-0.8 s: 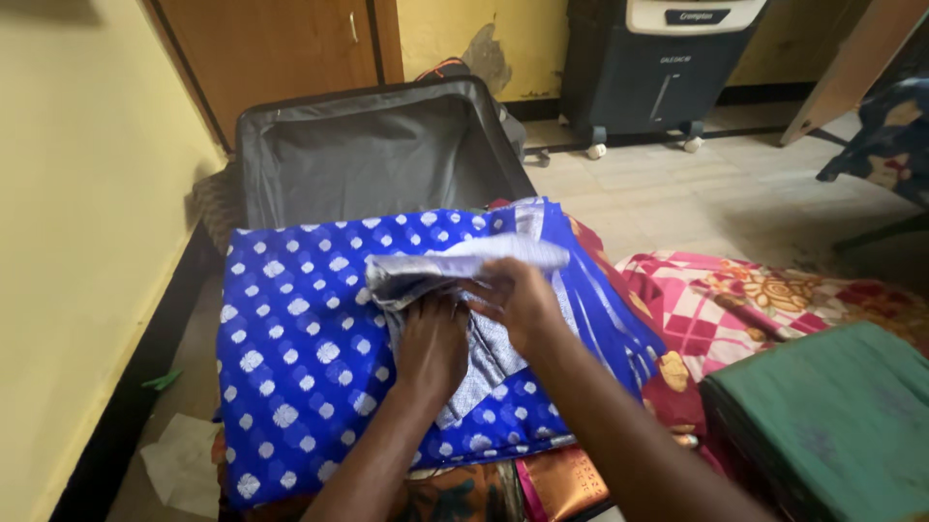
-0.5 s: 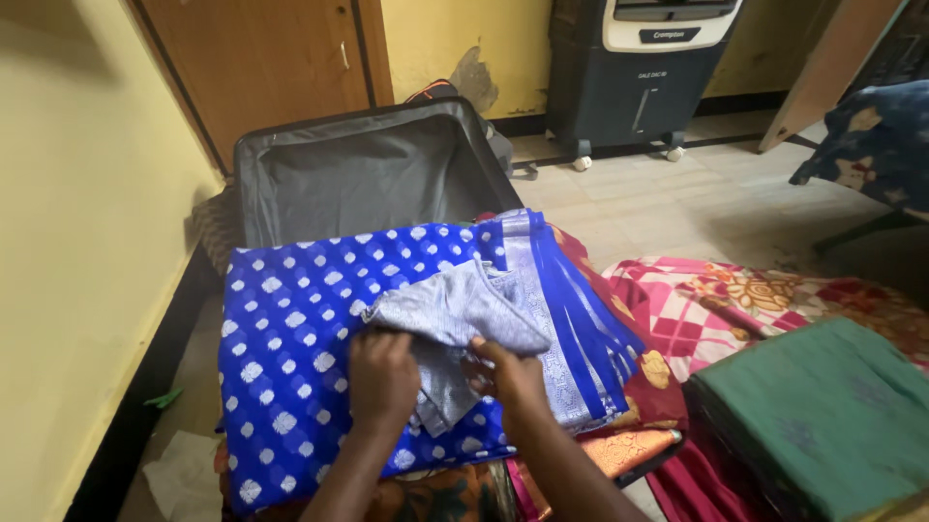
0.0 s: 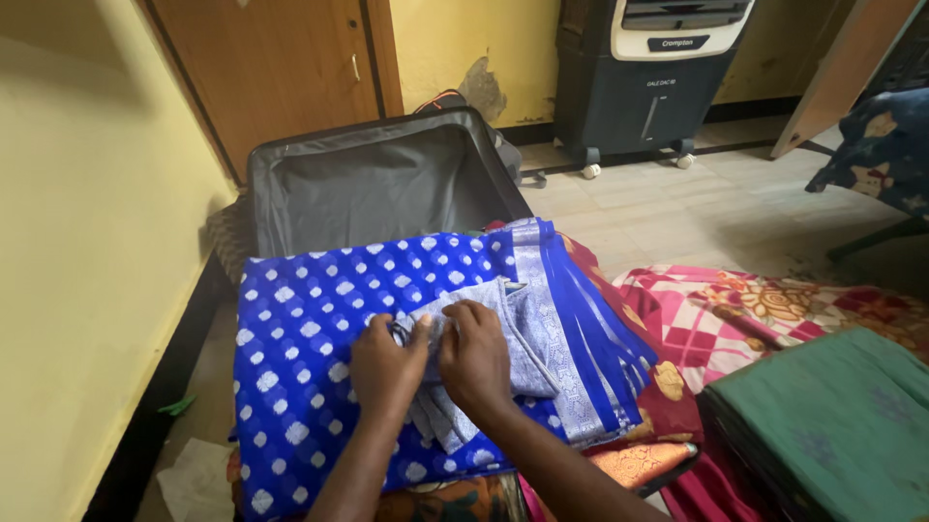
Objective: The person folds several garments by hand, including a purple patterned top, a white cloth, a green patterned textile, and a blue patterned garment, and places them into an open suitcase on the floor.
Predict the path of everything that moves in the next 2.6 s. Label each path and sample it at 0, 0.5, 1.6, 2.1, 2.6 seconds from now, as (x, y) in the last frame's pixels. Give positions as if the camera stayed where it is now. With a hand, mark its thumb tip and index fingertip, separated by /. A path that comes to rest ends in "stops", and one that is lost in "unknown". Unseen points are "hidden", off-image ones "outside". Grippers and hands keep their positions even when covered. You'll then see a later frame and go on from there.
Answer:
silvery lavender blouse: (472, 355) (453, 364) (438, 350) stops
blue saree with silver dots and border: (348, 341) (348, 341) (431, 253) (483, 226) (484, 229)
left hand: (423, 314)/(384, 315) (413, 326)/(397, 311) (527, 305)/(514, 269) (506, 240)/(512, 204) (507, 219)/(516, 215)
right hand: (448, 327)/(448, 326) (465, 317)/(455, 291) (528, 244)/(550, 220) (535, 247)/(537, 233) (523, 238)/(530, 224)

